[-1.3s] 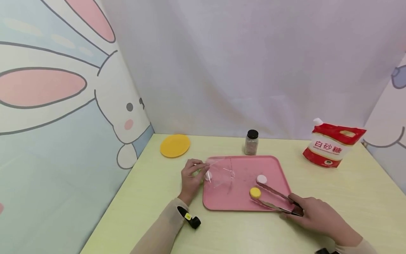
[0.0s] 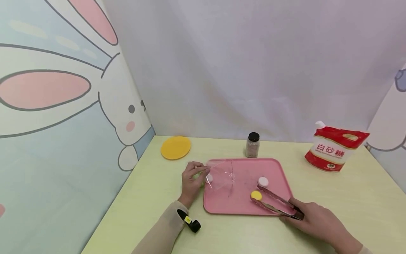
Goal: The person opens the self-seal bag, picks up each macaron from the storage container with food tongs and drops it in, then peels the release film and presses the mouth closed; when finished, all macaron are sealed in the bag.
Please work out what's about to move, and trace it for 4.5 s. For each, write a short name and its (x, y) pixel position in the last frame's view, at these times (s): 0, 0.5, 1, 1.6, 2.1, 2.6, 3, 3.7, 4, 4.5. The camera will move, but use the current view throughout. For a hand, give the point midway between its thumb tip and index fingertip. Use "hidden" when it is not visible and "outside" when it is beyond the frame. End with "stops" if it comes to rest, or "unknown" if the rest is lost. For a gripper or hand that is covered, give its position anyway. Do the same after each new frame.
metal food tongs with black handles: (294, 212) (293, 212) (293, 211) (293, 211) (293, 212) (290, 198) (259, 181) (230, 174) stops
yellow macaron: (256, 195) (257, 193) (258, 193) (258, 193) (258, 194) (255, 183) (230, 173) (206, 165) (208, 166) (214, 170)
right hand: (288, 220) (289, 221) (288, 221) (288, 220) (287, 219) (286, 207) (257, 190) (228, 182) stops

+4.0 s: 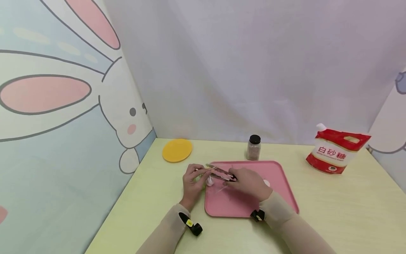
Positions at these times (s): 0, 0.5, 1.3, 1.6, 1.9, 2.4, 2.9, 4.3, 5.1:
metal food tongs with black handles: (232, 177) (232, 178) (234, 177) (237, 178) (242, 180) (250, 182) (270, 180) (301, 199) (297, 201)
yellow macaron: (209, 168) (215, 172) (215, 176) stops
right hand: (229, 185) (229, 186) (232, 185) (235, 186) (237, 186) (246, 191) (266, 189) (295, 207) (293, 208)

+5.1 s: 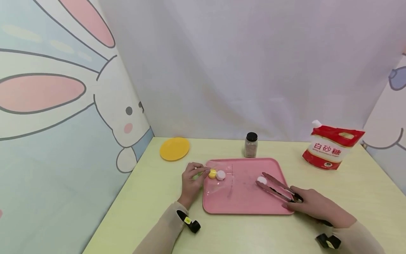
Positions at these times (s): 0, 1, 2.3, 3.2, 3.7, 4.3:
metal food tongs with black handles: (294, 197) (295, 195) (292, 190) (239, 187) stops
pale pink macaron: (261, 181) (264, 178) (258, 174) (211, 183) stops
right hand: (290, 205) (290, 202) (287, 200) (237, 198) (238, 197) (240, 196)

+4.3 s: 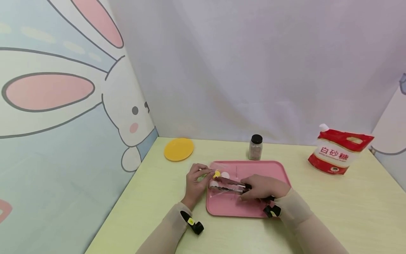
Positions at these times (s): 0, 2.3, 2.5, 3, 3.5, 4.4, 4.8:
metal food tongs with black handles: (245, 188) (326, 201) (345, 222) stops
clear self-seal bag: (220, 181) (221, 182) (221, 183) (222, 183) (223, 182) (215, 164) (240, 169)
yellow macaron: (216, 174) (216, 174) (216, 174) (216, 174) (216, 174) (208, 178) (241, 183)
pale pink macaron: (214, 184) (214, 184) (214, 184) (214, 184) (214, 184) (200, 172) (233, 180)
pale pink macaron: (225, 176) (225, 176) (225, 176) (225, 176) (225, 176) (217, 181) (251, 183)
green macaron: hidden (203, 187) (203, 187) hidden hidden (197, 176) (229, 185)
green macaron: hidden hidden hidden hidden hidden (213, 181) (248, 184)
left hand: (214, 174) (218, 164) (225, 158) (233, 168) (231, 165) (192, 138) (214, 147)
right hand: (244, 199) (312, 194) (271, 200) (225, 202) (227, 201) (240, 164) (268, 155)

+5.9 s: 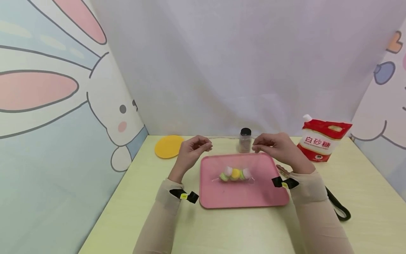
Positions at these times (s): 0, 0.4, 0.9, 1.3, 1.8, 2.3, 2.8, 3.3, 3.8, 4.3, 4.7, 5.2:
clear self-seal bag: (233, 160) (235, 160) (237, 161) (237, 161) (235, 168) (235, 167) (236, 169) (236, 169) (236, 168) (236, 167) (232, 167) (226, 165)
yellow macaron: (235, 174) (236, 175) (236, 176) (237, 176) (238, 177) (238, 178) (239, 179) (239, 178) (239, 178) (239, 178) (235, 179) (229, 180)
pale pink macaron: (228, 171) (229, 171) (229, 172) (229, 172) (229, 173) (230, 172) (231, 173) (231, 173) (231, 172) (231, 172) (226, 176) (221, 176)
pale pink macaron: (246, 173) (246, 173) (248, 175) (247, 174) (248, 175) (248, 175) (249, 176) (249, 175) (249, 175) (249, 175) (243, 175) (238, 176)
green macaron: (224, 177) (224, 177) (224, 177) (224, 177) (224, 178) (225, 178) (226, 179) (226, 178) (225, 178) (225, 178) (221, 183) (216, 182)
left hand: (211, 146) (220, 147) (220, 148) (224, 149) (225, 151) (229, 156) (230, 162) (230, 159) (231, 158) (230, 158) (227, 155) (222, 151)
right hand: (256, 148) (257, 150) (261, 150) (254, 139) (220, 148) (225, 152) (227, 156) (230, 152) (230, 151) (230, 149) (227, 145) (238, 133)

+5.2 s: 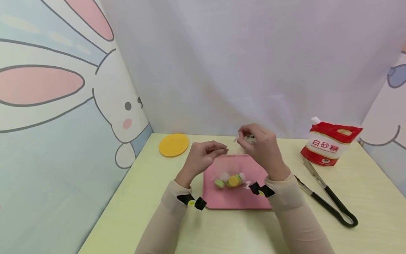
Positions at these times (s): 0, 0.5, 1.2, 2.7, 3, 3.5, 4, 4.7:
yellow macaron: (233, 181) (226, 178) stops
pale pink macaron: (225, 177) (219, 173) stops
green macaron: (219, 183) (214, 178) stops
green macaron: (239, 179) (233, 178) stops
thin release film strip: (238, 137) (244, 134) (257, 132) (264, 174) (261, 176) (261, 176) hidden hidden
left hand: (226, 152) (215, 148) (212, 146) stops
right hand: (243, 134) (258, 129) (277, 123) (279, 161) (281, 153) (242, 150) (240, 148) (245, 151)

